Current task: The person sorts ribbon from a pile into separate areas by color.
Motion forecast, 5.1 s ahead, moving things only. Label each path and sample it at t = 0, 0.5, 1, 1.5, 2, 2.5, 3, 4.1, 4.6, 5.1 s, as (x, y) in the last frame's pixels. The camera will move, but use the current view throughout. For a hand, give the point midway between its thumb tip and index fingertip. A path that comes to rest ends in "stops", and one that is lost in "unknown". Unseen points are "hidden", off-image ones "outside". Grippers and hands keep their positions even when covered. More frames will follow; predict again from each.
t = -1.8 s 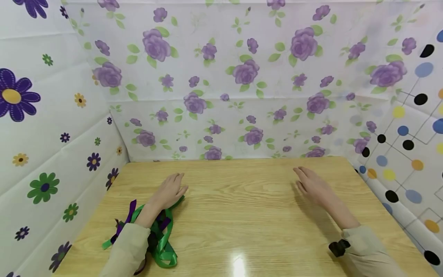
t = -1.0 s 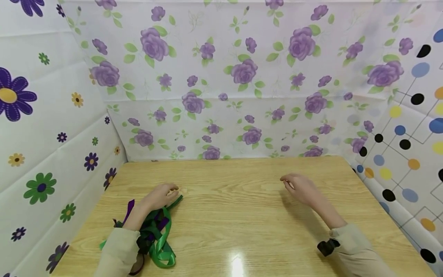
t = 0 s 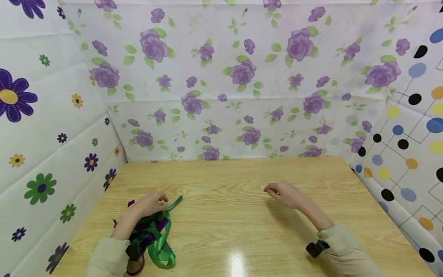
bright green satin ribbon: (160, 246) (162, 243) (176, 234) (208, 212) (237, 189) (232, 185) (235, 182) (235, 173) stops
left hand: (168, 203) (156, 208) (179, 196) (208, 180) (209, 179) (193, 183) (184, 180) (170, 173) (165, 170) (163, 166)
right hand: (262, 190) (252, 193) (235, 195) (216, 185) (233, 185) (259, 183) (283, 183) (296, 167) (299, 165) (303, 165)

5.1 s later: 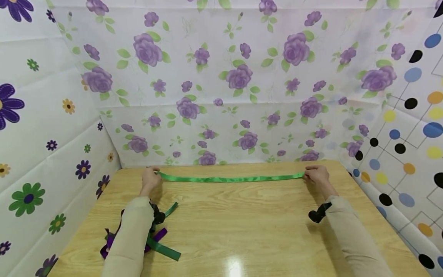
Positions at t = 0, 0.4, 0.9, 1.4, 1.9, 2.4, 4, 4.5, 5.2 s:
bright green satin ribbon: (232, 180) (234, 183) (238, 198) stops
dark green ribbon: hidden hidden hidden hidden hidden hidden (143, 228) (150, 223) (172, 225)
left hand: (158, 171) (162, 168) (173, 173) (178, 182) (177, 192) (171, 201) (147, 221) (159, 212) (209, 204)
right hand: (301, 169) (298, 165) (288, 170) (278, 173) (267, 181) (256, 189) (231, 207) (226, 209) (212, 200)

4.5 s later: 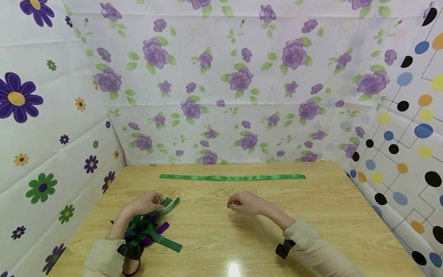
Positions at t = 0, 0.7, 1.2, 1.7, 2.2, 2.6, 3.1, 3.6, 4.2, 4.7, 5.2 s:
dark green ribbon: (154, 215) (175, 217) (180, 216) (192, 194) (202, 185) (209, 181) (211, 182) (216, 181) (230, 183) (232, 185) (232, 187)
left hand: (163, 205) (210, 199) (207, 198) (187, 197) (168, 196) (152, 197) (138, 201) (138, 199) (155, 186) (165, 181) (167, 181)
right hand: (226, 205) (213, 195) (226, 186) (241, 175) (254, 166) (267, 163) (279, 161) (292, 159) (298, 171) (294, 180) (292, 180)

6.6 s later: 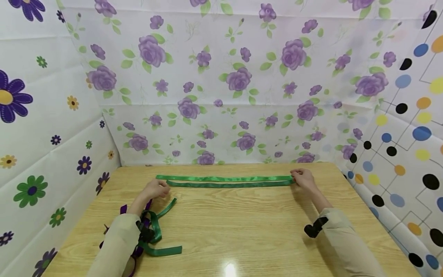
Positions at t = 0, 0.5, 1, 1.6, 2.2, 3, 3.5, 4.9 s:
dark green ribbon: (156, 223) (156, 223) (156, 223) (156, 223) (157, 226) (157, 227) (173, 239) (187, 217)
left hand: (168, 187) (171, 196) (171, 201) (173, 208) (175, 205) (188, 203) (206, 203) (209, 206)
right hand: (287, 170) (277, 173) (267, 178) (256, 188) (248, 195) (236, 196) (222, 197) (236, 188)

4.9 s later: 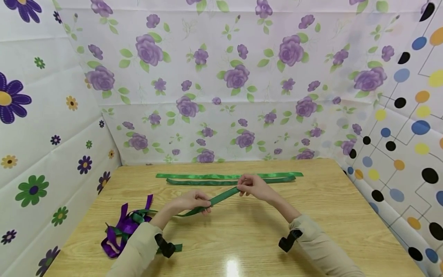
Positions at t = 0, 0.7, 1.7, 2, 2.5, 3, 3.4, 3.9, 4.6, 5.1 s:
dark green ribbon: (186, 215) (201, 195) (224, 187) (225, 187) (227, 187) stops
left hand: (209, 204) (189, 200) (165, 195) (160, 193) (159, 188) (160, 188) (159, 187) (156, 185) (161, 183) (175, 195)
right hand: (235, 186) (255, 172) (281, 174) (286, 177) (288, 180) (289, 182) (291, 180) (295, 176) (286, 175) (273, 180)

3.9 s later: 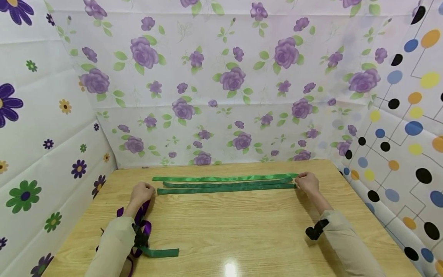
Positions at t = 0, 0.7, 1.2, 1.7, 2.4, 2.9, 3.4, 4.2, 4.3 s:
dark green ribbon: (150, 252) (150, 252) (150, 252) (150, 252) (122, 237) (138, 249) (145, 242) (175, 236) (180, 234)
left hand: (153, 188) (157, 186) (172, 198) (170, 232) (171, 250) (186, 239) (209, 222) (206, 220) (201, 219)
right hand: (292, 177) (283, 176) (270, 182) (260, 192) (248, 205) (239, 213) (223, 223) (228, 208) (230, 206)

